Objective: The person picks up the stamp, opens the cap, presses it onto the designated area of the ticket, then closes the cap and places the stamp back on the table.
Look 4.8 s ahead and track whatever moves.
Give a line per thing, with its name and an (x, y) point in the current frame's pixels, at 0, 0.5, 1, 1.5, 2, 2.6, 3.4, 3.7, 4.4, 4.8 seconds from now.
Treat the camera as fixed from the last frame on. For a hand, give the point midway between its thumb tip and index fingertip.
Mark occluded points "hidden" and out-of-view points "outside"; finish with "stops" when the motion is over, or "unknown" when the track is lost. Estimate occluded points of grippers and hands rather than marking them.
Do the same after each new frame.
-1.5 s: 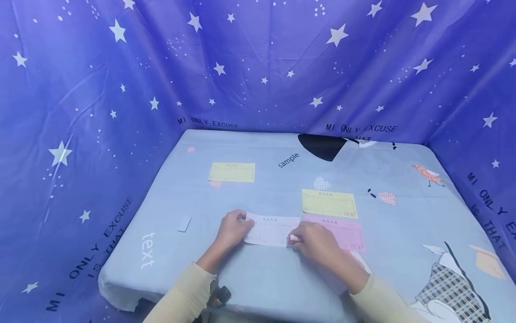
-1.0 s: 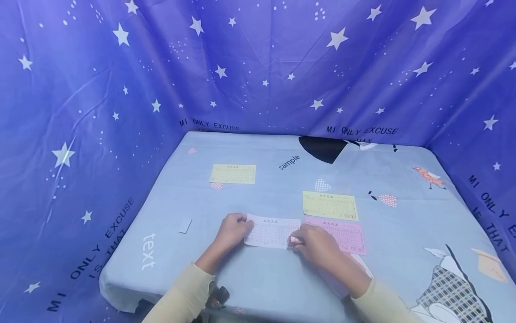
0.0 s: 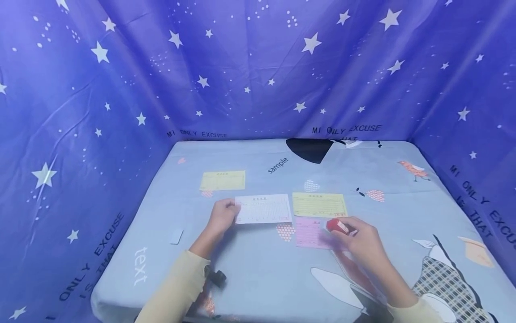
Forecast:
red stamp: (336, 226) (340, 230) (339, 229) (335, 229) (329, 230) (328, 234) (326, 235) stops
left hand: (242, 211) (248, 199) (244, 195) (224, 194) (209, 187) (204, 192) (202, 193) (198, 189) stops
right hand: (337, 229) (341, 232) (340, 231) (336, 231) (330, 234) (327, 237) (326, 238) (325, 239) (323, 242) (322, 241)

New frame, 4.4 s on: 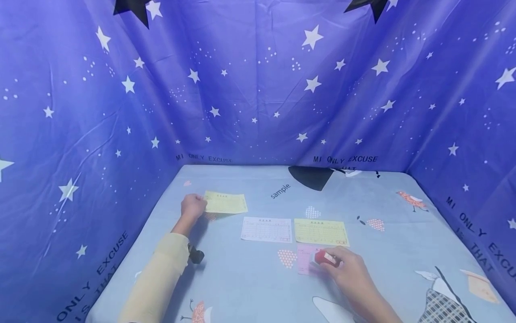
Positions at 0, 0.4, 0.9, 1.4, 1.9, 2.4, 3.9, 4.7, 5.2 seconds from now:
red stamp: (325, 257) (324, 258) (323, 257) (322, 257) (319, 258) (316, 257) (282, 263) stops
yellow paper ticket: (225, 203) (224, 201) (232, 210) (242, 224) (252, 239) (263, 252) stops
left hand: (205, 204) (204, 204) (213, 212) (222, 225) (232, 239) (241, 251) stops
right hand: (324, 262) (322, 262) (322, 261) (321, 262) (319, 263) (314, 262) (285, 267) stops

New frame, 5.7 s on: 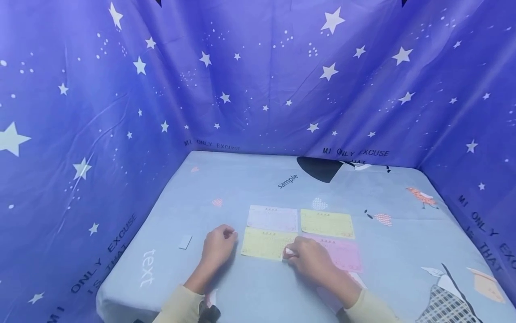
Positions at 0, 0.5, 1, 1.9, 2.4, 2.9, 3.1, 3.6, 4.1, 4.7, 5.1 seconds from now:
red stamp: (289, 253) (289, 253) (289, 252) (301, 244) (310, 241) (313, 241) (312, 241) (311, 241) (307, 240) (302, 239) (301, 240)
small translucent stamp cap: (185, 242) hidden hidden hidden hidden hidden (222, 232) (245, 237) (261, 236) (277, 238) (277, 239)
left hand: (238, 235) (215, 237) (221, 238) (195, 235) (191, 238) (213, 235) (228, 234) (253, 240) (272, 239) (288, 241) (288, 241)
right hand: (291, 259) (290, 259) (290, 260) (299, 252) (308, 248) (311, 248) (311, 246) (310, 246) (307, 247) (299, 245) (299, 246)

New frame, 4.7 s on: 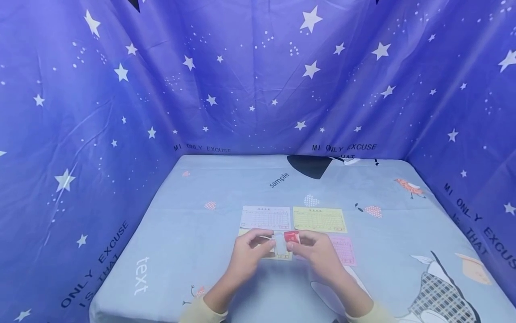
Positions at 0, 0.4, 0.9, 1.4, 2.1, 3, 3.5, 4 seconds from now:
red stamp: (292, 237) (291, 238) (293, 238) (296, 239) (349, 232) (371, 229) stops
left hand: (278, 239) (279, 239) (280, 241) (284, 242) (296, 254) (298, 262) stops
right hand: (290, 243) (290, 244) (291, 244) (294, 245) (348, 235) (376, 233) stops

